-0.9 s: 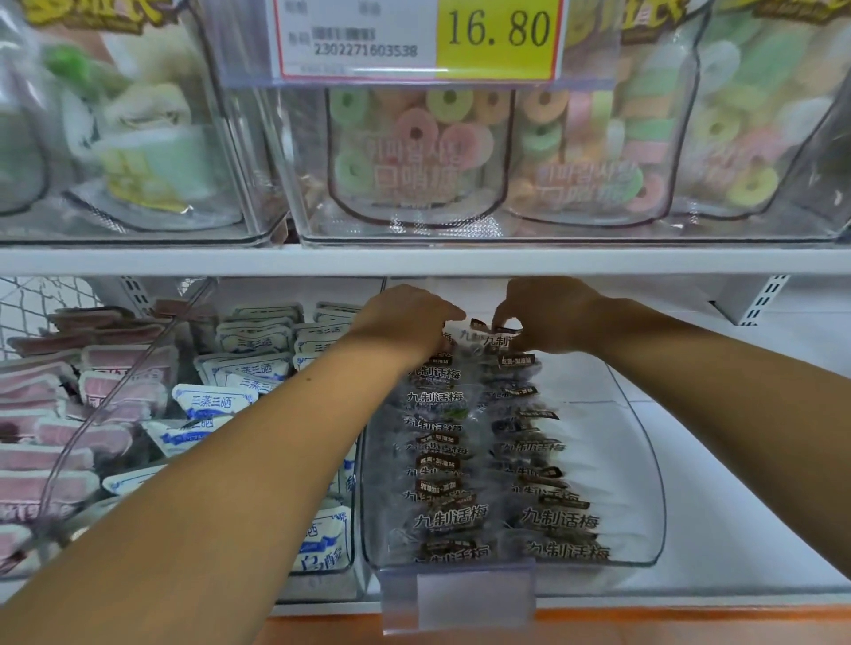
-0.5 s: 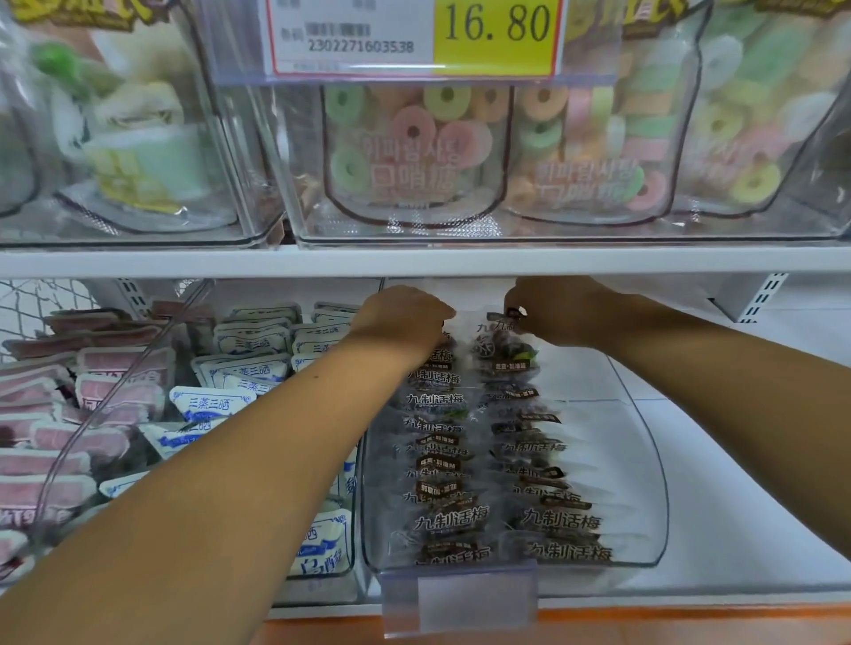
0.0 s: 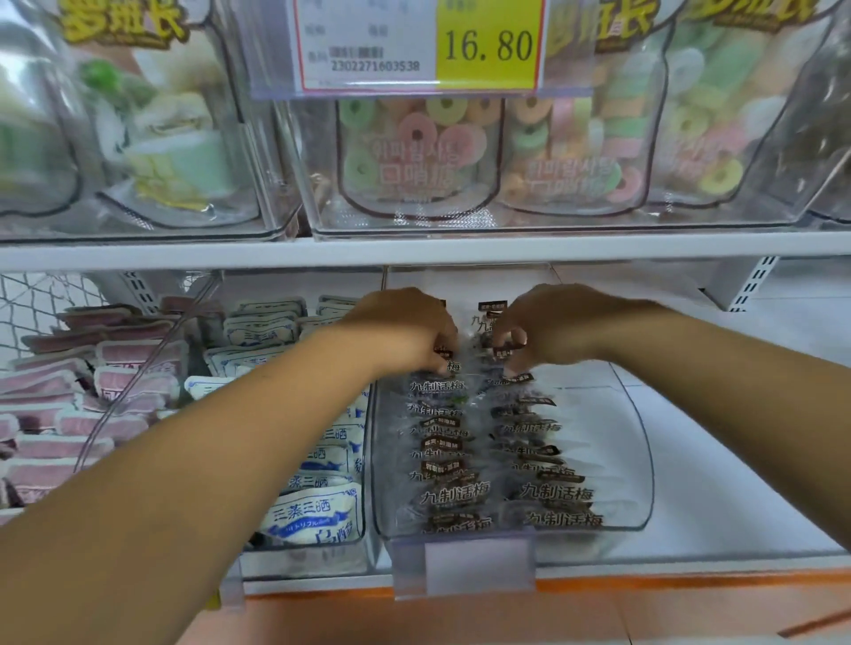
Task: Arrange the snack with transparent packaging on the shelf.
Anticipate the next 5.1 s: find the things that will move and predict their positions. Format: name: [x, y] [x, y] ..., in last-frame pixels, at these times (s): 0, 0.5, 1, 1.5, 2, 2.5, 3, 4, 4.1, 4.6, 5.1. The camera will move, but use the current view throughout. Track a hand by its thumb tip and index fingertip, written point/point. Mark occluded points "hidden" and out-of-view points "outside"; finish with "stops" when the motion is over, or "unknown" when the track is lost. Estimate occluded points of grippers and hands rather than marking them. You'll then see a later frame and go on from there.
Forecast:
left hand: [443, 363]/[452, 347] [465, 383]/[454, 355] [454, 481]/[476, 403] [451, 439]/[473, 345] [427, 513]/[473, 362] [463, 456]/[467, 363] [471, 416]/[464, 355] [440, 351]/[428, 351] [438, 354]/[424, 347] [435, 332]/[447, 309] [405, 303]/[411, 316]
right hand: [502, 360]/[494, 343] [516, 361]/[500, 318] [546, 477]/[504, 408] [530, 424]/[498, 361] [555, 503]/[528, 373] [539, 499]/[499, 378] [529, 399]/[503, 363] [496, 375]/[491, 357] [500, 371]/[483, 356] [508, 345]/[506, 323] [507, 324]/[509, 312]

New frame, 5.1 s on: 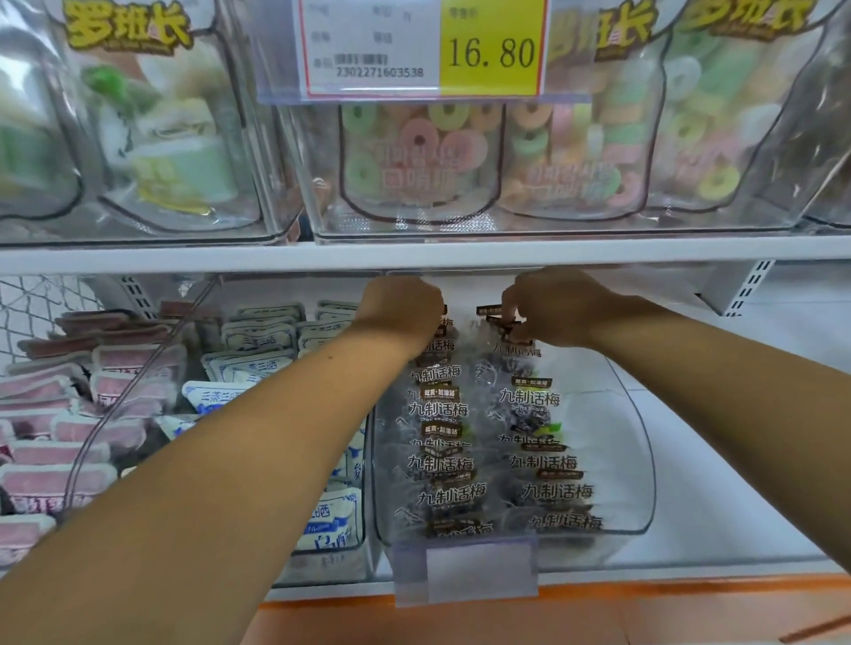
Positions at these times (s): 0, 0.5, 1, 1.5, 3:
row of clear plum packets: [535, 436] [534, 432] [537, 438] [536, 448] [543, 455]
left hand: [404, 307]/[410, 320] [403, 313]/[419, 322] [441, 381]/[445, 359] [460, 405]/[452, 379] [465, 487]/[467, 425]
right hand: [506, 328]/[508, 316] [508, 338]/[488, 310] [526, 400]/[512, 380] [523, 405]/[519, 383] [533, 490]/[527, 430]

